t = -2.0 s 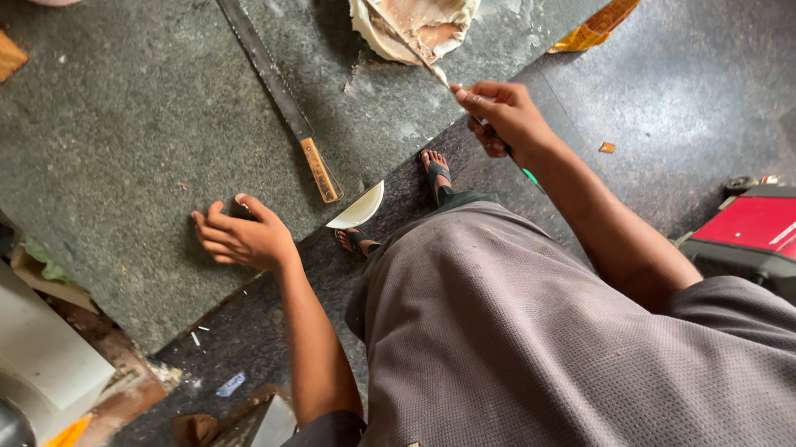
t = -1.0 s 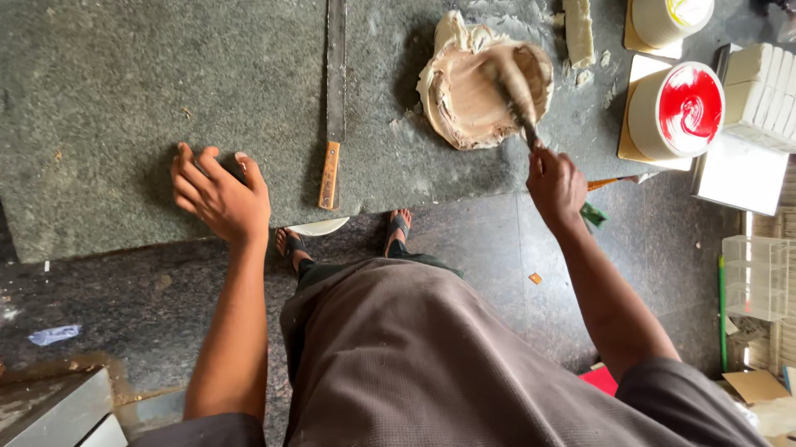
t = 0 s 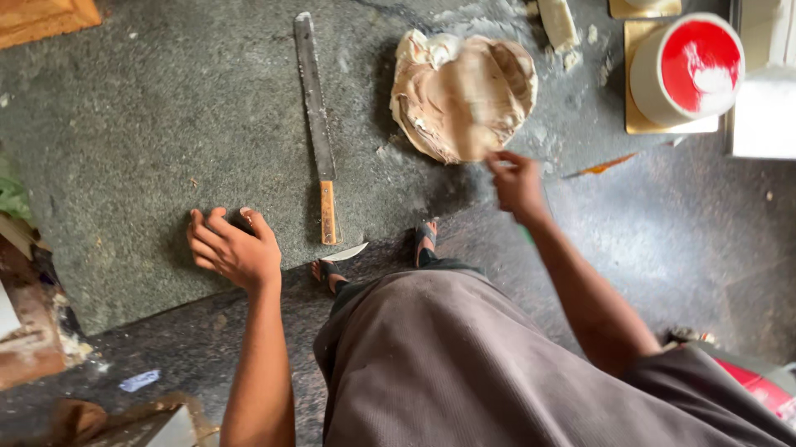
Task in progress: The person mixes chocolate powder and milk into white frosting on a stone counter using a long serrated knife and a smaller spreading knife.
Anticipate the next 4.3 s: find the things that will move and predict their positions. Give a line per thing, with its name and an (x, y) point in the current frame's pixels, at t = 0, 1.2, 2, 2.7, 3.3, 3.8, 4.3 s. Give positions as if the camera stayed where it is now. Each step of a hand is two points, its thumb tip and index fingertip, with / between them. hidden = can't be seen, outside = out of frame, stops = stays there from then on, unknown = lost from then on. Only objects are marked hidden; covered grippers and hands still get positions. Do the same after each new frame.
green-handled spreading knife: (493, 161) (509, 172) (519, 187) (496, 176) stops
long serrated knife with wooden handle: (317, 129) (317, 129) (317, 129) (374, 179) (369, 128) (431, 237) (438, 175)
left hand: (245, 211)/(220, 211) (229, 200)/(203, 202) (358, 225)/(310, 204) (360, 265)/(364, 227) (333, 269)/(321, 214) (236, 193)/(214, 179) (242, 198)/(214, 186)
right hand: (492, 159)/(488, 164) (514, 185)/(509, 174) (510, 206)/(529, 177) (496, 164)/(506, 133) (374, 156)/(376, 128) (455, 260)/(445, 231) (454, 214)/(459, 180)

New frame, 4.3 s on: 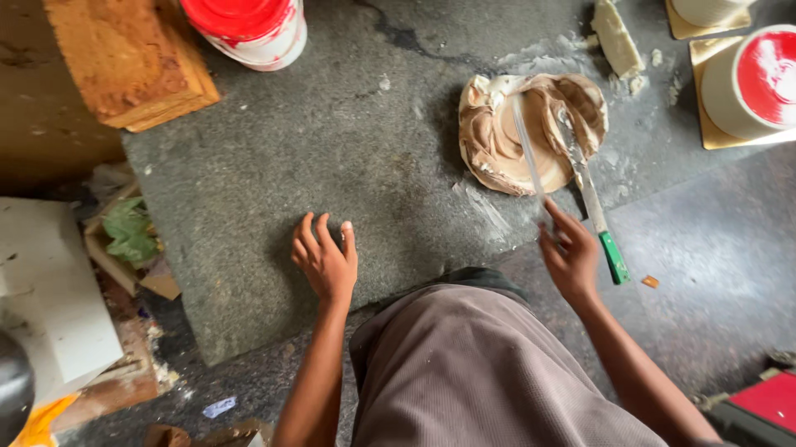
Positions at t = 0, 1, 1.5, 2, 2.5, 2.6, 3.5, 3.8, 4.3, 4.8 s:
long serrated knife with wooden handle: (542, 196) (245, 256) (201, 255) (236, 232) stops
brown cocoa powder bag: hidden hidden hidden outside outside (392, 107) (495, 94) (491, 90) (469, 97) (376, 119)
left hand: (348, 226)/(324, 217) (282, 320)/(275, 309) (230, 287)/(183, 275) (340, 227)/(322, 200) (325, 199)/(365, 170) (317, 189)/(374, 167) (467, 97)/(409, 62) (465, 96)/(406, 54) (438, 109)/(387, 82) (328, 145)/(354, 110)
right hand: (544, 236)/(549, 203) (332, 110)/(328, 88) unknown

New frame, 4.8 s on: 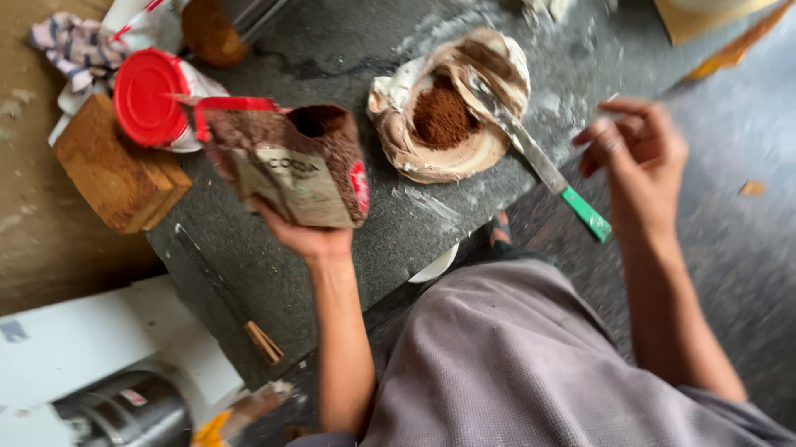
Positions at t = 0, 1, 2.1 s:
brown cocoa powder bag: (289, 161) (243, 90) hidden
left hand: (249, 203)/(268, 161) (260, 210)/(282, 177) (358, 236)/(309, 230)
right hand: (595, 124)/(602, 110) (308, 149)/(307, 73) unknown

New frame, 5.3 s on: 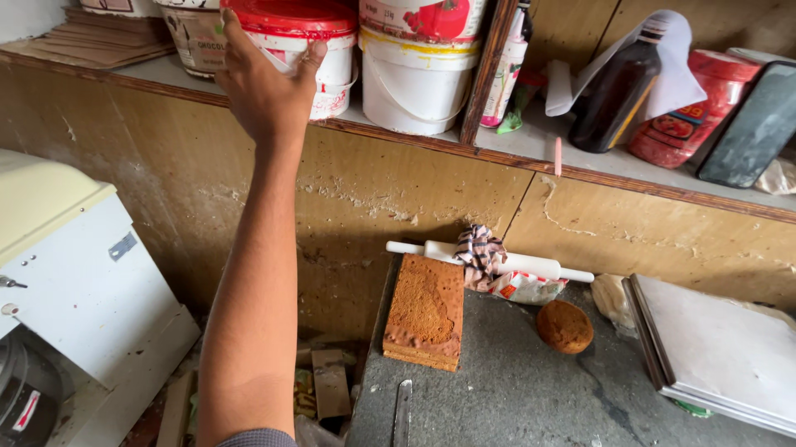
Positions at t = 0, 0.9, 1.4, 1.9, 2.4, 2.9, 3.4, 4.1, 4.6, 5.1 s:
white tub with red lid: (298, 56) (287, 32) hidden hidden hidden hidden hidden hidden hidden hidden
white and red plastic pouch: (527, 287) (527, 287) (527, 287) (527, 287) (504, 253) (547, 350) outside outside outside outside
left hand: (327, 46)/(224, 9) (344, 51)/(233, 20) (482, 398)/(468, 382) (490, 439)/(467, 425) (494, 432)/(463, 416) (503, 437)/(459, 406) outside outside outside outside

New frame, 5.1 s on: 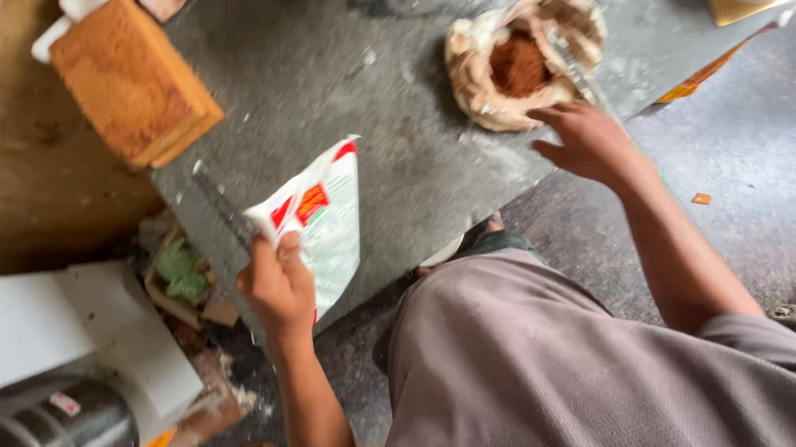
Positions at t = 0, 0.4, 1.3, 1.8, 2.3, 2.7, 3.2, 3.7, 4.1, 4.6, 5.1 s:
green-handled spreading knife: (590, 89) (578, 113) (599, 117) (587, 130) (581, 147) (583, 152) (613, 143) (586, 126) (582, 122) (588, 129) (571, 137)
white and red plastic pouch: (318, 228) (420, 72) (448, 29) (458, 26) (459, 29) (457, 38) (464, 28) (460, 34) (452, 43) (443, 39) (434, 49)
left hand: (285, 237)/(283, 235) (402, 55)/(373, 68) (447, 0)/(419, 4) (469, 54)/(447, 15) (465, 61)/(443, 25) (462, 65)/(441, 26) (468, 57)/(446, 21) (467, 64)/(444, 29) (462, 68)/(435, 35) (455, 60)/(426, 30) (448, 62)/(422, 32)
right hand: (526, 153)/(521, 119) (582, 155)/(579, 122) (578, 146)/(575, 129) (565, 155)/(567, 141) (556, 168)/(551, 153) (559, 176)/(554, 157) (577, 167)/(573, 148) (569, 150)/(564, 132) (566, 141)/(560, 130) (568, 152)/(561, 130) (557, 157)/(550, 145)

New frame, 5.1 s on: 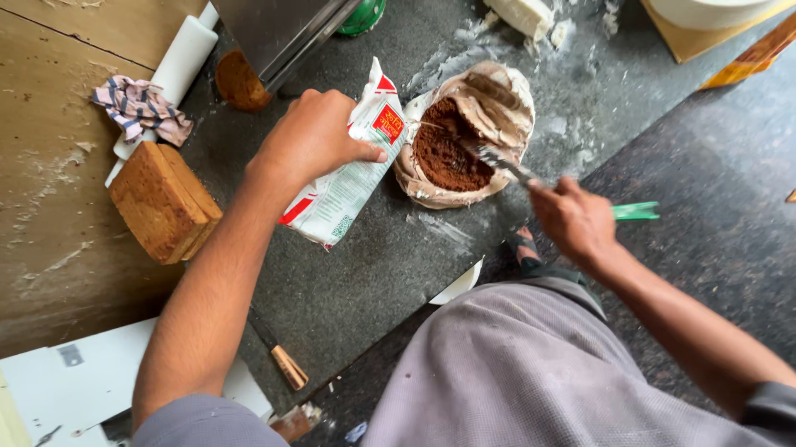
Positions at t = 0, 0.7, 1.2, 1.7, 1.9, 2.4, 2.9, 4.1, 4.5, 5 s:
green-handled spreading knife: (537, 186) (555, 174) (526, 175) (522, 177) (530, 165) (574, 167) hidden (603, 79) stops
white and red plastic pouch: (353, 161) (343, 167) (345, 175) (353, 187) (355, 186) (376, 226) (439, 190) (344, 238) (358, 181) (388, 98)
left hand: (380, 156)/(355, 130) (372, 157)/(348, 142) (379, 164)/(347, 144) (376, 164)/(354, 157) (363, 169)/(352, 166) (364, 233)/(363, 232) (425, 199)/(413, 195) (341, 260)/(341, 243) (339, 191)/(332, 182) (373, 72)/(364, 82)
right hand: (535, 199)/(527, 185) (549, 194)/(539, 177) (527, 190)/(524, 182) (522, 185)/(519, 175) (527, 188)/(523, 176) (484, 193)/(481, 165) (435, 226)/(428, 216) (346, 214)/(339, 216) (476, 130)/(476, 75) (605, 61)/(635, 11)

